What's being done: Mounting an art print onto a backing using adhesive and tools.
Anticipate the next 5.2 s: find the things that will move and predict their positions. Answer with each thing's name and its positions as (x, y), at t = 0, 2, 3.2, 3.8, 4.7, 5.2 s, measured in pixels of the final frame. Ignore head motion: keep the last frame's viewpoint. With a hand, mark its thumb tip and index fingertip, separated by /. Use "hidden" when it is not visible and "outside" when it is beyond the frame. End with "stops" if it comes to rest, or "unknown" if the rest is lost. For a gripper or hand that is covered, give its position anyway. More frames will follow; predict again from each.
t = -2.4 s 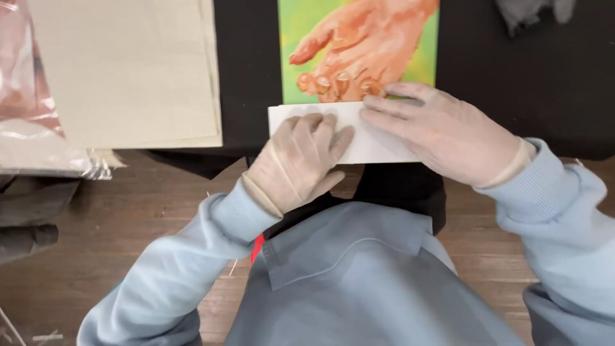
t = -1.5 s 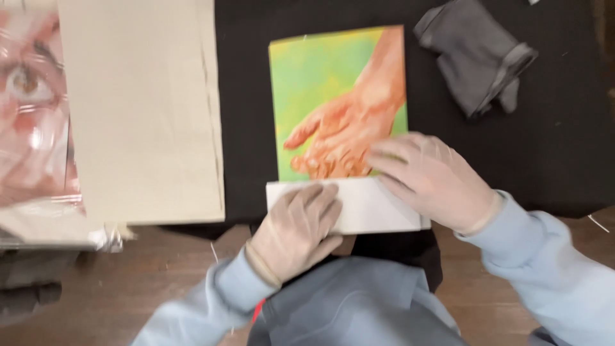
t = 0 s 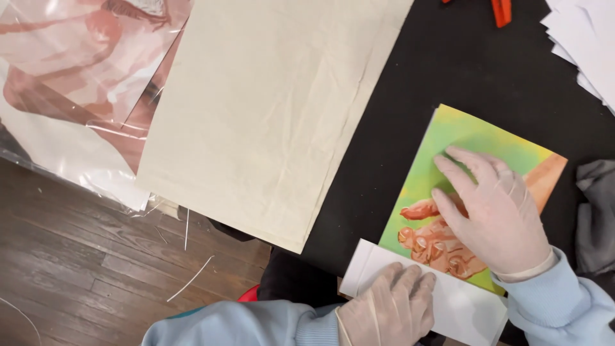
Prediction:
folded white paper strip: (426, 296) (440, 313) (454, 320) (439, 312) (435, 283) (442, 272)
orange spring clamp: (500, 10) outside outside outside stops
left hand: (415, 320)/(422, 295) (410, 307)/(429, 297) (415, 293)/(439, 296) (418, 312)/(433, 298) (410, 286)/(432, 272) (403, 247)/(430, 245)
right hand: (439, 195)/(440, 160) outside outside unknown

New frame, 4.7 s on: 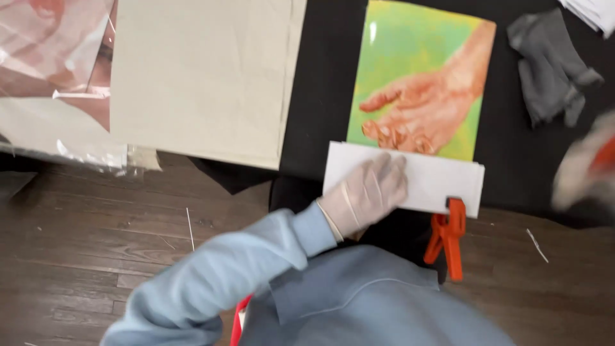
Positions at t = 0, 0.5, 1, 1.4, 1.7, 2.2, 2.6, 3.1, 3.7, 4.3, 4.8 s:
folded white paper strip: (404, 180) (414, 183) (415, 181) (413, 183) (420, 187) (485, 165) stops
orange spring clamp: hidden (398, 273) (387, 253) (382, 251) (480, 214) stops
dark gray cloth: (552, 67) (552, 67) (552, 67) (552, 67) (552, 67) (552, 67) outside outside stops
left hand: (387, 197)/(400, 175) (376, 172)/(399, 165) (377, 169)/(404, 165) (391, 171)/(405, 160) (388, 175)/(406, 168) (419, 184)/(428, 167) (448, 197)/(450, 164) (461, 188)/(454, 156) (481, 203)/(465, 164) (518, 184)/(486, 149) (561, 176)/(537, 165)

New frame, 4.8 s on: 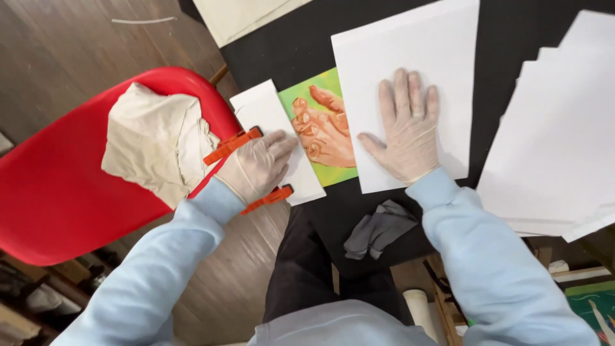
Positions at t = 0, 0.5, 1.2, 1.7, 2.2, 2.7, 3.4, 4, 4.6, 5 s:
dark gray cloth: (379, 230) (379, 230) (402, 155) (395, 148) (406, 89) (406, 49) (375, 66) (394, 84) (420, 110) (389, 145)
white paper sheet: (407, 96) (394, 86) stops
left hand: (281, 168)/(283, 157) (360, 162)/(361, 105) (363, 159)/(359, 101) (362, 155)/(359, 98) (360, 157)/(359, 101) (359, 159)/(360, 103) (358, 156)/(360, 100) (356, 157)/(358, 102) (356, 157)/(357, 102) (355, 151)/(355, 97)
right hand: (360, 138)/(386, 83) (362, 142)/(387, 87) (393, 169)/(398, 150) (386, 167)/(382, 145) (385, 117)/(375, 92) (385, 80)/(372, 55) (378, 85)/(365, 61) (385, 96)/(376, 73) (394, 126)/(386, 106) (387, 160)/(376, 142)

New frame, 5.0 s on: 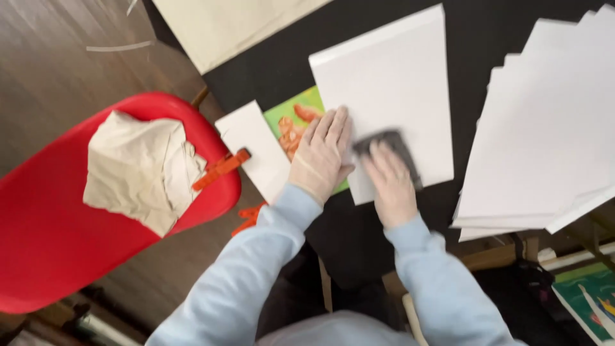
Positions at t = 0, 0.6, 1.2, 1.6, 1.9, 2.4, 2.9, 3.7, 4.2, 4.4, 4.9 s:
dark gray cloth: (387, 157) (398, 168) (389, 82) (408, 49) (405, 71) (421, 130) (380, 45) (389, 222) stops
white paper sheet: (385, 106) (385, 106) (385, 106) (385, 106) (385, 106) (385, 106) (385, 106) (385, 106) (384, 94) (441, 99) (514, 119)
left hand: (353, 164)/(350, 110) (354, 164)/(350, 108) (358, 164)/(356, 110) (356, 163)/(355, 108) (357, 163)/(354, 107) (354, 161)/(347, 106) (352, 162)/(347, 107) (342, 146)/(343, 100) (330, 142)/(341, 103) stops
right hand: (385, 171)/(374, 154) (401, 172)/(391, 155) (375, 91)/(366, 73) (380, 82)/(367, 60) (385, 97)/(369, 75) (385, 144)/(389, 139) (375, 80)/(356, 54) (411, 184)/(431, 165) (420, 155)/(458, 129) (495, 168)/(516, 153) (524, 192)/(549, 174)

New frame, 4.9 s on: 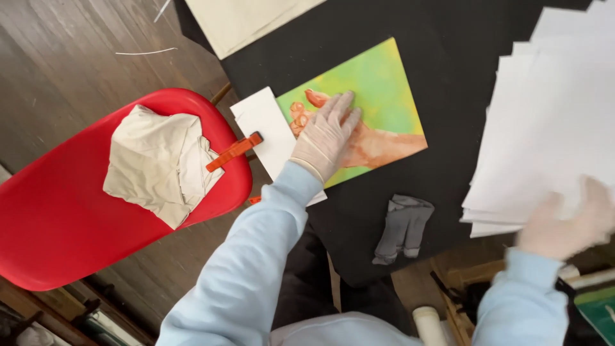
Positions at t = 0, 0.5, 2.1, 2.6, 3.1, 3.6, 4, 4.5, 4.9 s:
folded white paper strip: (276, 144) (276, 144) (276, 144) (276, 144) (276, 144) (276, 144) (276, 144) (274, 153) (234, 176)
orange spring clamp: (255, 200) (255, 200) hidden (277, 196) (256, 209) outside (460, 22) stops
left hand: (339, 140)/(355, 106) (331, 141)/(338, 108) outside (279, 216)/(260, 183) (252, 219)/(247, 206) (473, 22)/outside (292, 136)/(258, 124) (266, 164)/(268, 154) (235, 191)/(232, 181)
right hand: (537, 198)/(563, 180) (340, 165)/(341, 134) (346, 149)/(346, 132) (342, 149)/(349, 117) (343, 151)/(346, 116) (345, 143)/(353, 127) (350, 150)/(353, 115) (339, 153)/(347, 112) (336, 152)/(346, 112)

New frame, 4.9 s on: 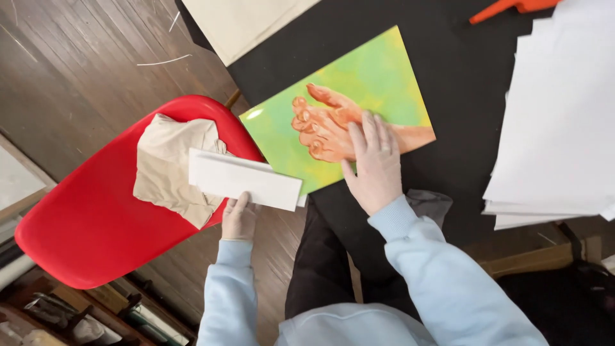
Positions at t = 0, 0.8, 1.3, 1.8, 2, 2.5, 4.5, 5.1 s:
green art print of a hand: (344, 112) (344, 112) (344, 112) (344, 112) (337, 121) (317, 121) hidden hidden
folded white paper strip: (246, 180) (341, 262) (383, 225) (366, 235) stops
dark gray cloth: (429, 207) (415, 237) (458, 225) (432, 237) stops
grid-printed release liner: hidden hidden hidden hidden hidden (230, 138) (348, 144) (332, 141)
left hand: (246, 195)/(245, 184) (332, 288)/(327, 277) (384, 263)/(393, 237) (288, 179)/(265, 162) (287, 182)/(273, 164) (239, 192)/(270, 180) (415, 135)/(417, 137) (398, 145)/(390, 147)
right hand: (344, 162)/(355, 121) (403, 251)/(429, 222) (449, 243)/(465, 221) (313, 182)/(318, 158) (288, 173)/(295, 150) (239, 191)/(270, 165) unknown

